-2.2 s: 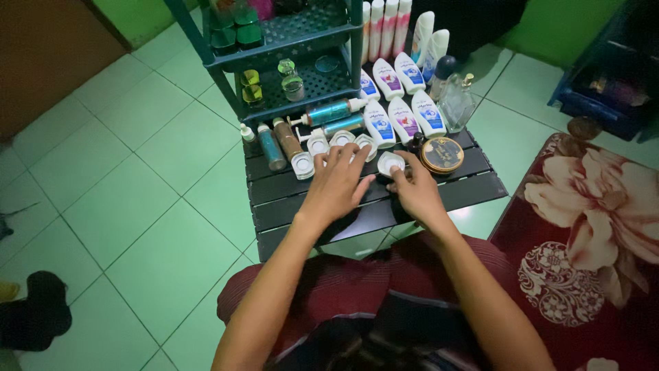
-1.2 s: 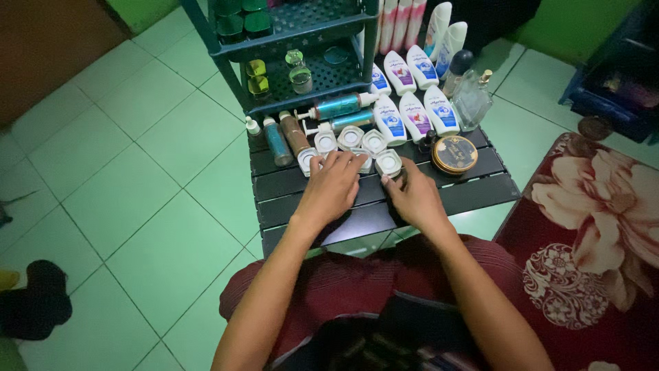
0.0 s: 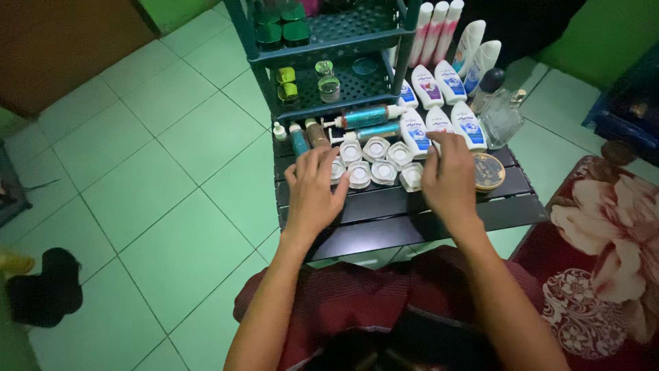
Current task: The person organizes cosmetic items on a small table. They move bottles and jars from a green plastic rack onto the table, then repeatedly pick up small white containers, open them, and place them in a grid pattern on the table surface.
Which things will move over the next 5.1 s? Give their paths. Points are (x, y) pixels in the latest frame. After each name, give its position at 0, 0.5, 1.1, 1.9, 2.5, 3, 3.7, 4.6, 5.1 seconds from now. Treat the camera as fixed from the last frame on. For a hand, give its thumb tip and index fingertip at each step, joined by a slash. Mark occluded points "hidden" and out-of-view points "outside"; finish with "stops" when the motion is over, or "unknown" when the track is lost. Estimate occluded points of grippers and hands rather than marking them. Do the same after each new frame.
clear jar with green lid: (295, 33) (295, 33) (295, 33) (292, 34) (318, 26) (331, 118) (307, 184) stops
left hand: (348, 176)/(337, 150) (353, 174)/(336, 147) (303, 104)/(276, 68) (297, 87)/(274, 47) (314, 96)/(286, 50) (344, 136)/(322, 95) (317, 196)/(308, 171) (311, 143)/(290, 117) (290, 125)/(254, 97)
right hand: (431, 151)/(430, 135) (380, 159)/(387, 142) (316, 67)/(322, 39) (291, 43)/(309, 31) (317, 40)/(329, 20) (350, 102)/(343, 128) (367, 146)/(361, 146) (317, 123)/(323, 110) (297, 115)/(306, 109)

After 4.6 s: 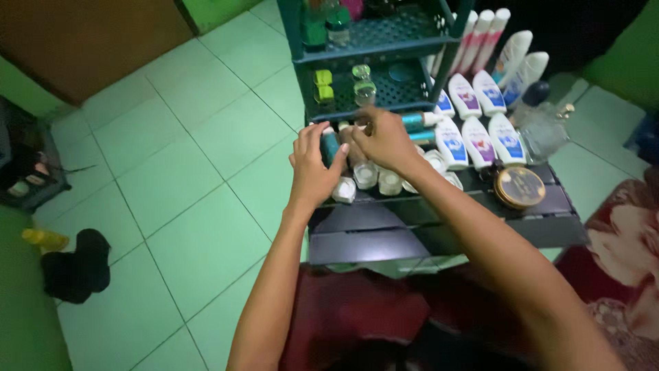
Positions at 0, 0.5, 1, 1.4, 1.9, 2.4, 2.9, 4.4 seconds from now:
clear jar with green lid: (344, 190) (344, 190) (344, 190) (344, 190) (326, 194) (323, 194) (320, 193) (343, 194)
clear jar with yellow lid: (324, 94) (324, 94) (328, 91) (354, 113) (371, 178) (349, 203) (368, 207) (371, 200)
left hand: (346, 150)/(326, 123) (324, 130)/(290, 100) (332, 144)/(293, 103) (331, 162)/(295, 137) (330, 193)/(314, 165) (364, 217)/(340, 187) (378, 223)/(360, 193) (343, 208)/(333, 184)
right hand: (351, 130)/(359, 117) (329, 119)/(338, 114) (332, 105)/(343, 99) (359, 125)/(362, 112) (387, 165)/(368, 172) (365, 189)/(349, 208) (384, 208)/(387, 211) (376, 212)/(388, 210)

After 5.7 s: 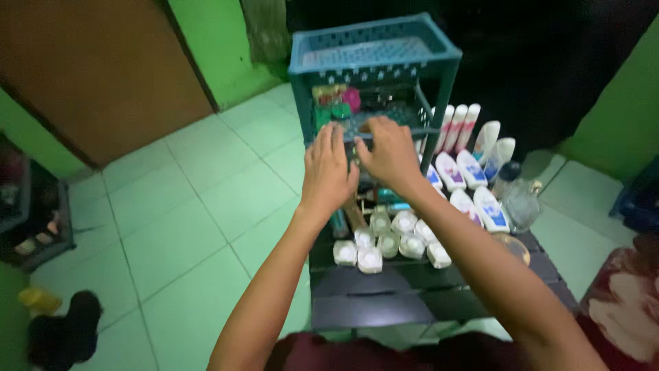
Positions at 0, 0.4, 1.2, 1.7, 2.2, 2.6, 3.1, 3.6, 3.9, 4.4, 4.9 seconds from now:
clear jar with green lid: (341, 111) (341, 111) (343, 113) (380, 166) (393, 267) (392, 280) (388, 277) (390, 272) stops
left hand: (353, 165)/(338, 127) (342, 140)/(333, 115) (341, 153)/(332, 117) (348, 199)/(350, 159) (393, 284)/(396, 253) (392, 302)/(394, 262) (375, 288)/(377, 260) (369, 282)/(360, 255) (370, 280)/(358, 252) (331, 212)/(303, 191) (335, 194)/(311, 162)
right hand: (357, 142)/(364, 132) (344, 124)/(352, 112) (344, 125)/(354, 107) (387, 179)/(389, 162) (404, 260)/(398, 258) (397, 284)/(402, 271) (397, 282)/(404, 273) (426, 282)/(440, 265) (422, 281)/(440, 262) (359, 222)/(363, 206) (331, 182)/(337, 173)

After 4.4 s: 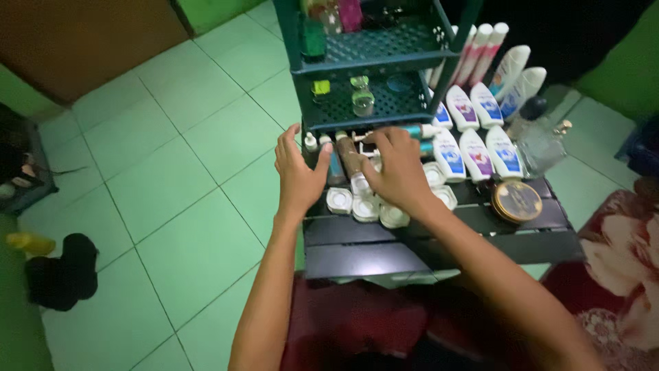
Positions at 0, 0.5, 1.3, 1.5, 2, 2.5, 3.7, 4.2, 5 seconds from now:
clear jar with yellow lid: (320, 90) (320, 90) (334, 98) (361, 126) (425, 202) (438, 230) (426, 223) stops
left hand: (331, 149)/(297, 124) (334, 128)/(306, 89) (296, 124)/(278, 101) (295, 131)/(289, 121) (427, 222)/(425, 181) (434, 249)/(440, 216) (393, 233)/(385, 209) (389, 229)/(371, 198) (414, 215)/(395, 187)
right hand: (363, 161)/(368, 142) (329, 114)/(337, 103) (331, 113)/(342, 86) (358, 136)/(368, 112) (441, 186)/(422, 194) (443, 237)/(442, 227) (430, 237)/(451, 223) (409, 234)/(426, 195) (414, 238)/(433, 196)

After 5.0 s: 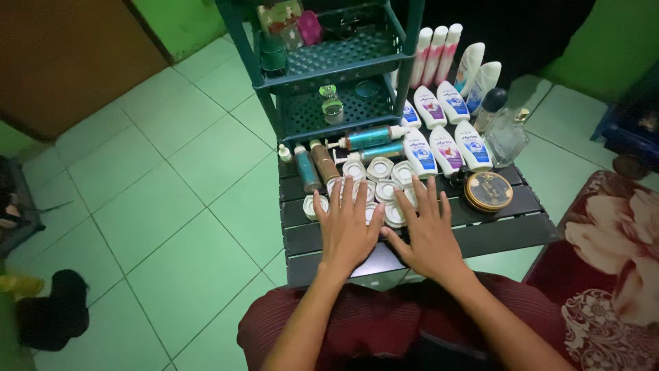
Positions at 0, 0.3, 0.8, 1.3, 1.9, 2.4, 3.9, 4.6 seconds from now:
clear jar with green lid: (273, 63) (273, 63) (273, 63) (282, 48) (332, 160) (333, 230) (343, 233) (346, 231)
left hand: (382, 208)/(362, 182) (338, 169)/(316, 146) (282, 98)/(233, 58) (280, 109)/(233, 71) (336, 184)/(319, 144) (337, 247)/(335, 212) (347, 235)/(330, 212) (286, 146)/(246, 104)
right hand: (384, 231)/(398, 188) (362, 190)/(367, 158) (285, 71)/(290, 52) (284, 56)/(292, 32) (346, 142)/(338, 150) (379, 184)/(380, 184) (372, 200)/(372, 193) (321, 130)/(321, 111)

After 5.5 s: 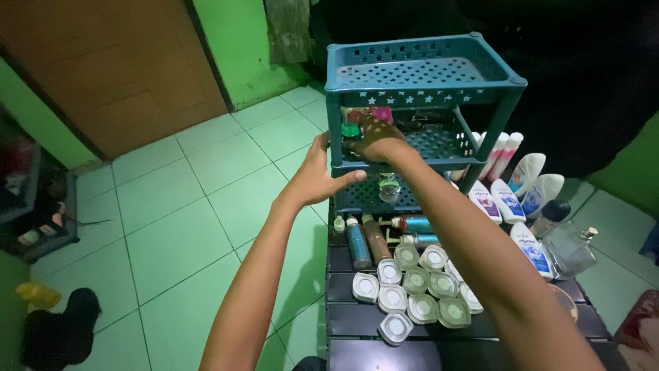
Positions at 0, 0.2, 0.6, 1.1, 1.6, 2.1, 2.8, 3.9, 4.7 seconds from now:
clear jar with green lid: (395, 328) (395, 328) (395, 328) (395, 328) (397, 341) (398, 346) (407, 348) stops
clear jar with green lid: (351, 132) (352, 132) (367, 150) (460, 295) outside outside outside outside hidden
left hand: (363, 178)/(339, 129) (364, 180)/(336, 128) (371, 219)/(325, 184) (394, 291)/(389, 271) (411, 366)/(413, 341) (407, 366)/(409, 343) (416, 357)/(401, 311) (419, 337)/(404, 295) (423, 308)/(408, 276)
right hand: (345, 146)/(362, 122) (344, 142)/(365, 117) (354, 162)/(381, 141) (445, 301)/(469, 261) outside/(484, 347) outside/(476, 346) outside/(471, 313) (446, 349)/(479, 299) (436, 315)/(445, 284)

